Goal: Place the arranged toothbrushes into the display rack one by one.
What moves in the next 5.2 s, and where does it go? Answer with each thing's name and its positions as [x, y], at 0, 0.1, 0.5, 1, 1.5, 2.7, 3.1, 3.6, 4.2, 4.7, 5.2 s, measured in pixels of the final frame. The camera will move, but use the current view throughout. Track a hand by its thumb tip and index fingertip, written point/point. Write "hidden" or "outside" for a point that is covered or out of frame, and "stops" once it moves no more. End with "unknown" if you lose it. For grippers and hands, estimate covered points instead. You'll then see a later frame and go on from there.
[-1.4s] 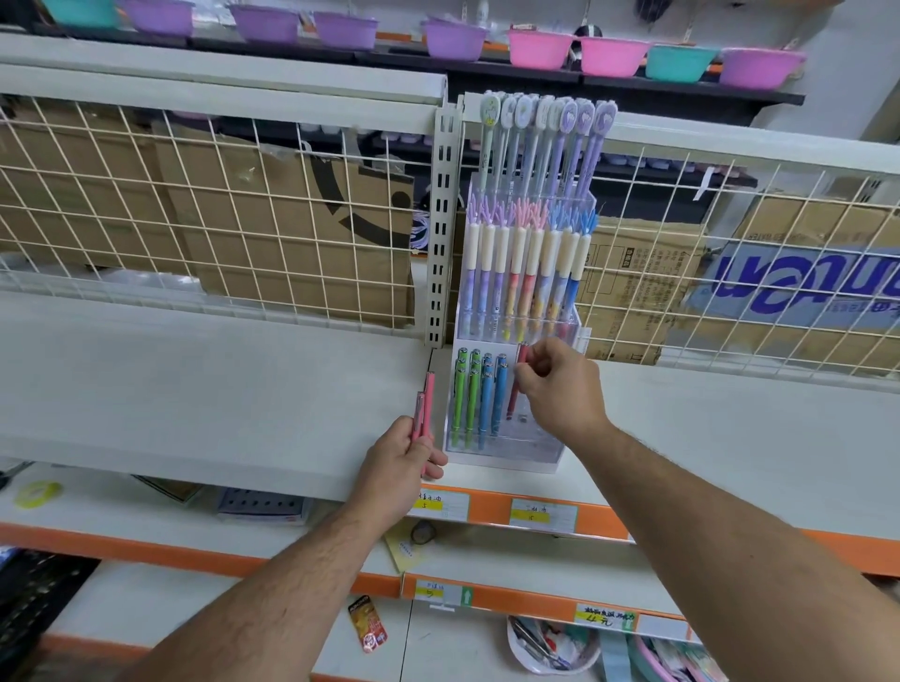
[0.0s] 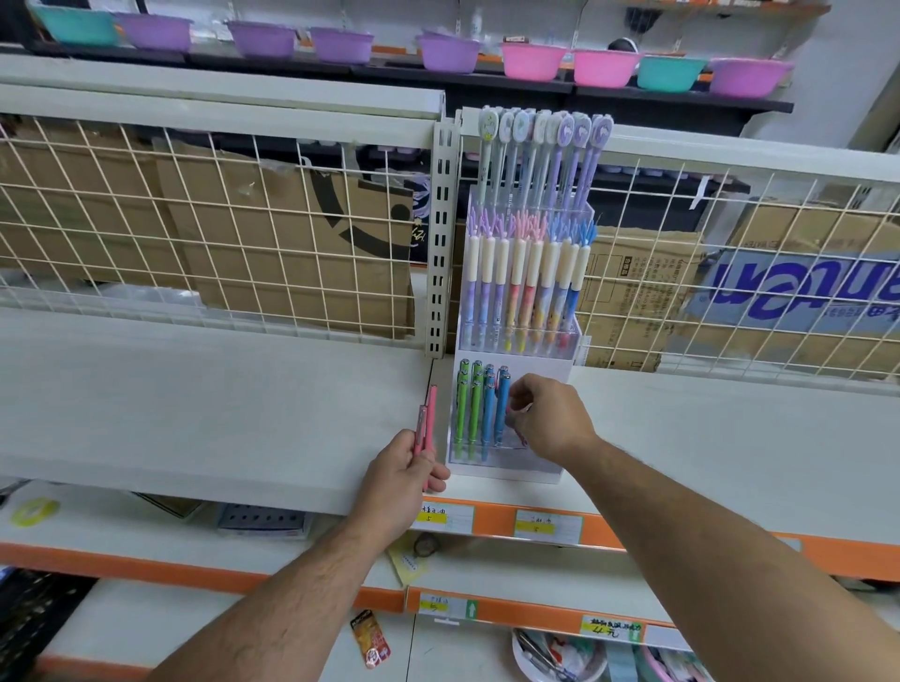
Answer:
red-pink pen-like toothbrush: [430, 422] [431, 421] [431, 423] [432, 424] [432, 423] [434, 423] [440, 428] [479, 443] [541, 389] [526, 394] [518, 409]
red-pink pen-like toothbrush: [420, 433] [421, 433] [420, 434] [420, 435] [420, 435] [421, 435] [427, 439] [437, 439] [449, 439] [446, 453] [448, 451]
left hand: [424, 446]/[435, 455] [425, 446]/[436, 454] [426, 446]/[436, 454] [426, 447]/[435, 455] [423, 447]/[435, 456] [426, 447]/[436, 455] [434, 450]/[444, 457] [465, 467]/[481, 464] [447, 453]/[465, 454] stops
right hand: [512, 414]/[509, 405] [509, 413]/[506, 404] [518, 398]/[513, 397] [516, 410]/[514, 408] [516, 409]/[518, 410] [509, 407]/[516, 409] [517, 417]/[528, 420] [473, 440]/[484, 438] [545, 368]/[555, 367] [528, 374]/[536, 376] [519, 395]/[526, 396]

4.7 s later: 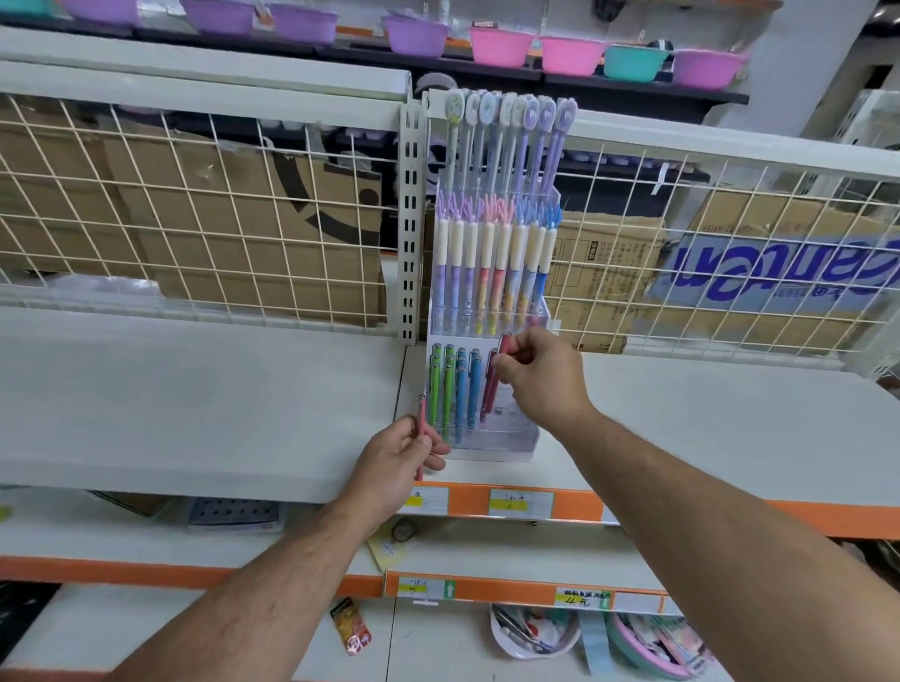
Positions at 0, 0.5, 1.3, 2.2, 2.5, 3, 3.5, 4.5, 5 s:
red-pink pen-like toothbrush: [496, 374] [489, 390] [489, 389] [491, 392] [491, 392] [491, 392] hidden hidden hidden
red-pink pen-like toothbrush: [420, 436] [421, 435] [422, 435] [458, 425] [509, 391] [500, 384] [491, 400] stops
left hand: [421, 435]/[437, 441] [422, 436]/[437, 443] [426, 434]/[437, 439] [458, 457]/[464, 455] [415, 468]/[404, 462] [414, 467]/[403, 452] stops
right hand: [499, 356]/[507, 357] [491, 377]/[497, 378] [486, 387]/[500, 380] [457, 426]/[463, 429] [516, 372]/[521, 379] [504, 366]/[507, 373] [496, 385]/[498, 392] [490, 396]/[497, 397] [487, 412]/[505, 398]

